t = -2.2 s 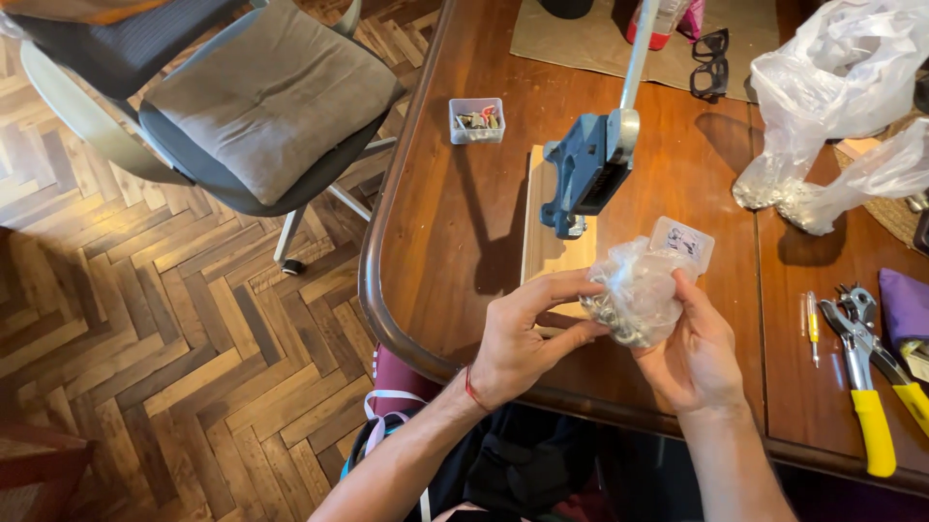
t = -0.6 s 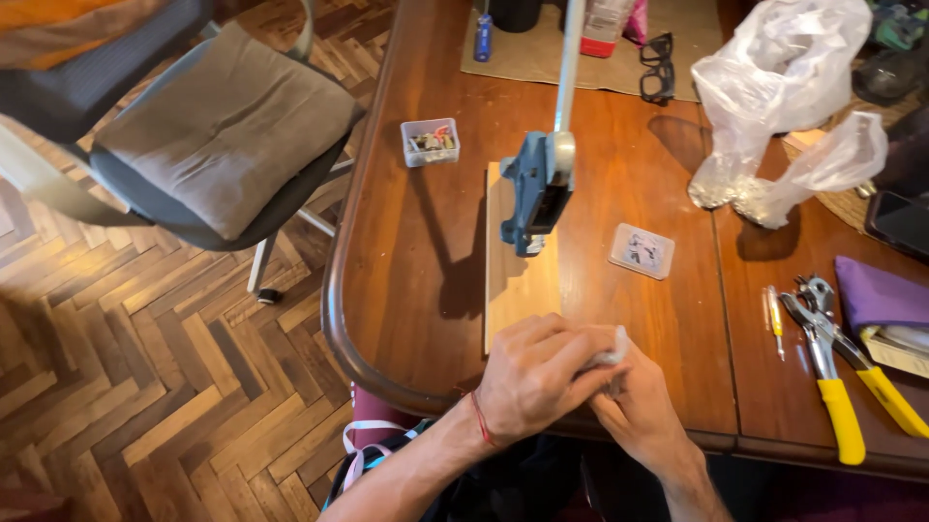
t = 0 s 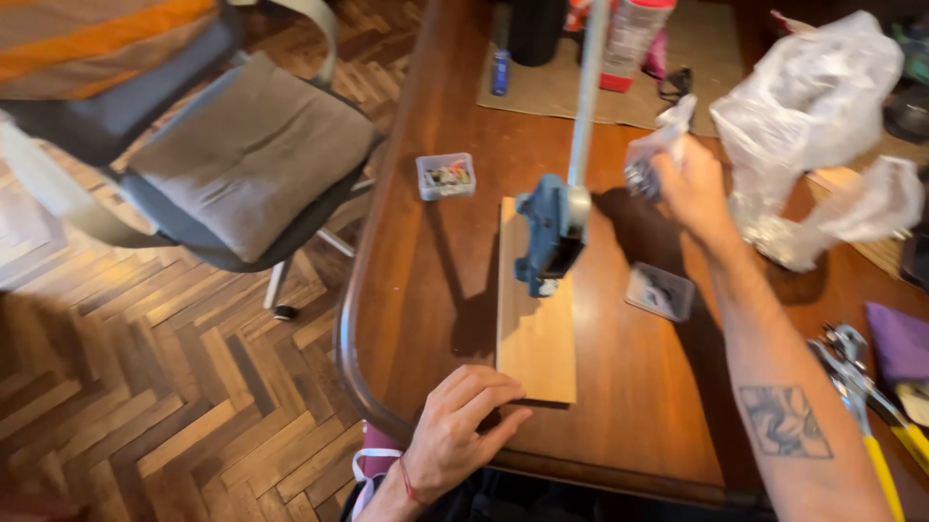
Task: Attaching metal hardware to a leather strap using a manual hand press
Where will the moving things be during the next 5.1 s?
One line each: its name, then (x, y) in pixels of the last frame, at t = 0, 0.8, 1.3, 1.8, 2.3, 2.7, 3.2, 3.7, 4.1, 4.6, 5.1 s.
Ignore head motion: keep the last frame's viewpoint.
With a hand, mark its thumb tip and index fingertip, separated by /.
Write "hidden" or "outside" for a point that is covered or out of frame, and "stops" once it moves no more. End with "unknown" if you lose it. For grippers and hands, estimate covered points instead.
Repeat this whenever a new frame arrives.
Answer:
small knotted plastic bag of metal hardware: (653, 157) (627, 156) stops
blue-handled screwdriver: (501, 70) (501, 70) (501, 70) (501, 70) (501, 70) (501, 70) (420, 126) (638, 346) (650, 308) (662, 290) (646, 280)
left hand: (531, 408)/(521, 392) (455, 304)/(450, 294) (486, 308)/(483, 293) (556, 281)/(543, 272) (531, 315)/(525, 256) (501, 166)/(483, 159) (411, 135)/(410, 175) (605, 419)/(581, 406) (544, 299)/(527, 277) (538, 302)/(522, 292) (543, 297)/(526, 294)
right hand: (655, 160)/(635, 155) (581, 198)/(578, 175) (556, 304)/(538, 270) (549, 288)/(554, 265) (522, 275)/(565, 292) (530, 286)/(567, 292) (615, 264)/(641, 287) (618, 352)/(604, 340) (626, 312)/(615, 299) (626, 307)/(611, 311) (620, 305)/(616, 293)

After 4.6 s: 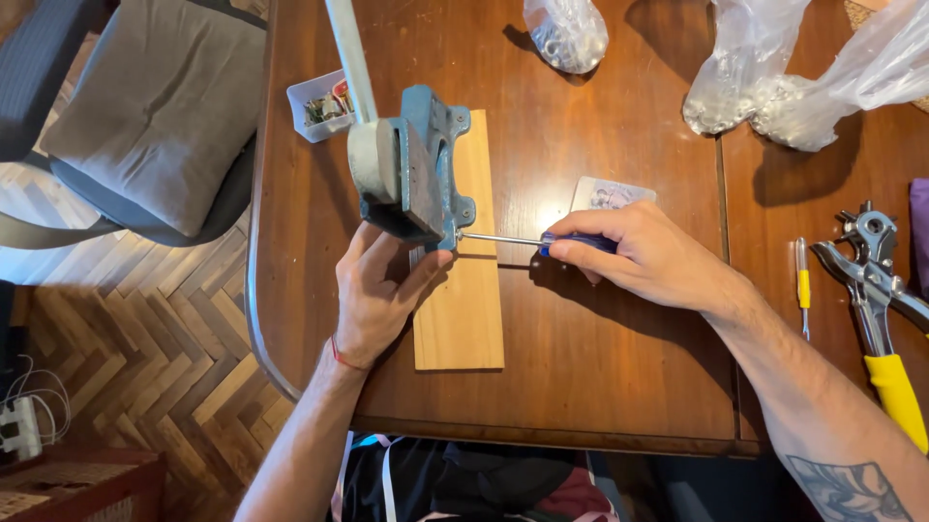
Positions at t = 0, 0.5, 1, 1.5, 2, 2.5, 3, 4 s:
blue-handled screwdriver: (552, 244) (544, 228) (529, 222) (537, 232) (529, 231) (536, 238) (566, 296) (588, 352)
left hand: (449, 252)/(428, 242) (450, 247)/(428, 247) (443, 246)/(419, 246) (443, 253)/(426, 239) (436, 257)/(429, 227) (419, 233)/(409, 208) (302, 121)/(296, 106) (413, 392)/(399, 367)
right hand: (556, 245)/(541, 251) (551, 242)/(548, 225) (544, 231)/(542, 200) (539, 244)/(573, 245) (536, 254)/(563, 219) (552, 240)/(568, 212) (576, 294)/(588, 267) (582, 171)/(589, 141)

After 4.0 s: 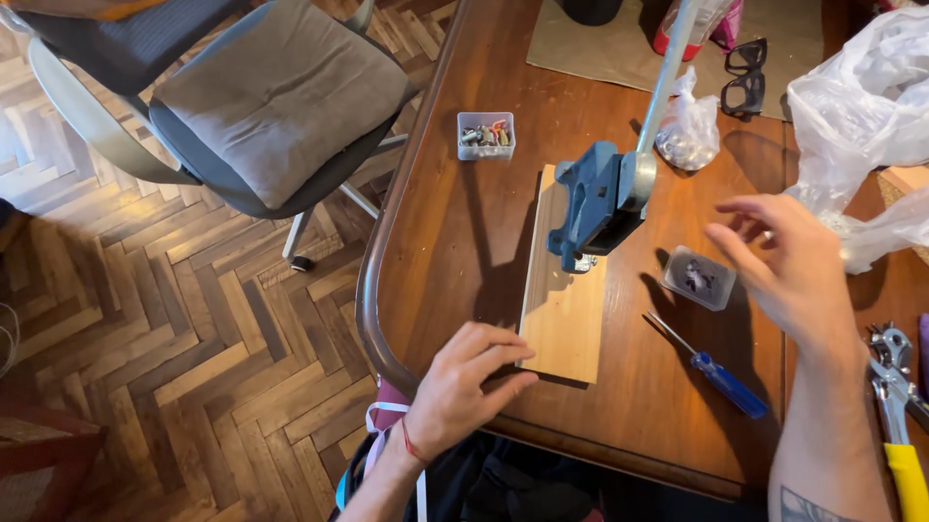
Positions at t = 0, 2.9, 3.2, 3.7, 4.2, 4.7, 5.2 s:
small cylindrical metal press die: hidden hidden (648, 435) (575, 407) (615, 265) (593, 253) (588, 257)
left hand: (537, 377)/(531, 352) (503, 444)/(505, 423) (587, 478)/(633, 458) (535, 417)/(542, 401) (504, 353)/(502, 341) (502, 354)/(502, 343) (504, 355)/(505, 336)

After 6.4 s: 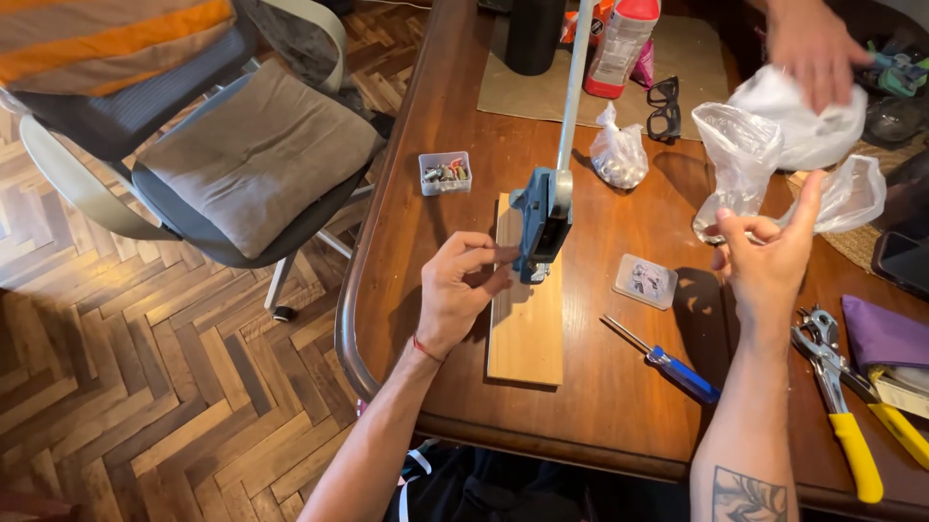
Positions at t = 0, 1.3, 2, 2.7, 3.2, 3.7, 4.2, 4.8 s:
left hand: (511, 269)/(514, 253) (548, 269)/(523, 228) (547, 270)/(528, 226) (551, 271)/(523, 225) (550, 270)/(520, 220) (554, 268)/(522, 223) (541, 274)/(535, 248) (538, 272)/(535, 256)
right hand: (720, 212)/(812, 175) (538, 273)/(546, 263) (541, 272)/(547, 260) (540, 273)/(548, 261) (540, 273)/(549, 251) (543, 262)/(548, 258) (537, 262)/(544, 254) (532, 264)/(537, 255)

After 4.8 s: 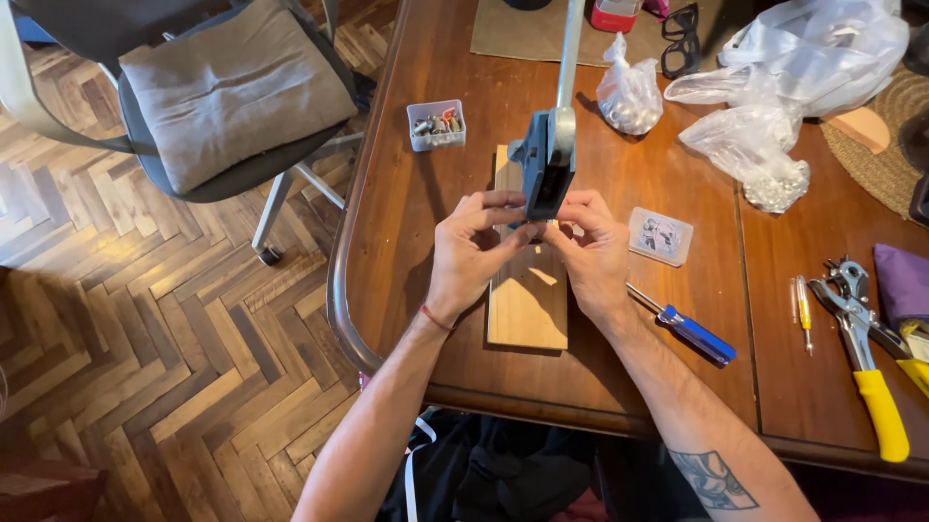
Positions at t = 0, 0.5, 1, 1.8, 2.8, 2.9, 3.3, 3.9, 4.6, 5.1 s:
black fabric garment with strap: (508, 467) (508, 467) (508, 467) (518, 518) outside outside outside outside outside (516, 455)
small cylindrical metal press die: (540, 229) (545, 229) (539, 224) (543, 225) (541, 220) (541, 218) (539, 220) (540, 219) (540, 215) (583, 239)
left hand: (536, 229)/(533, 211) (541, 234)/(532, 215) (447, 234)/(454, 246) (493, 520)/(495, 507) outside/(519, 511) outside (544, 504)/(548, 475) (589, 501)/(574, 458) outside (572, 514)/(609, 482)
right hand: (530, 221)/(536, 211) (537, 224)/(540, 214) (542, 220)/(544, 215) (552, 222)/(544, 210) (549, 217)/(543, 211) (549, 218)/(543, 211) (548, 218)/(542, 211) (547, 216)/(537, 205) (551, 220)/(550, 216) (591, 209)/(587, 200)

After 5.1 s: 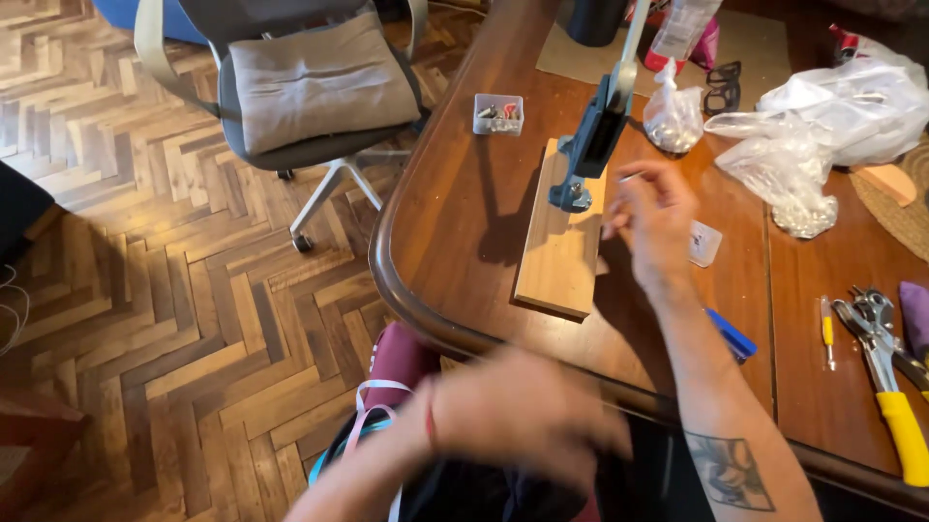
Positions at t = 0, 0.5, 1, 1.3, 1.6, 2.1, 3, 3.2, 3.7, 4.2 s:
bunch of open clear plastic bags of rivets: (777, 174) (777, 174) (777, 174) (777, 174) (777, 174) (762, 159) (734, 215) (488, 287) (474, 225) (474, 211)
small cylindrical metal press die: (611, 215) (646, 244) hidden hidden hidden hidden hidden hidden hidden hidden
left hand: (570, 450)/(611, 425) (568, 181)/(562, 162) (588, 353)/(596, 281) (522, 301)/(519, 285) (515, 293)/(507, 279) (517, 289)/(507, 268) (560, 341)/(543, 261) (554, 356)/(524, 248) (435, 168)/(436, 140) (487, 121)/(495, 115)
right hand: (622, 187)/(619, 177) (649, 247)/(639, 236) (670, 276)/(669, 316) (868, 199)/(880, 230) (887, 192)/(906, 158) (748, 184)/(802, 136) (802, 228)/(714, 198) (525, 275)/(525, 261) (458, 233)/(468, 211) (525, 271)/(517, 243)

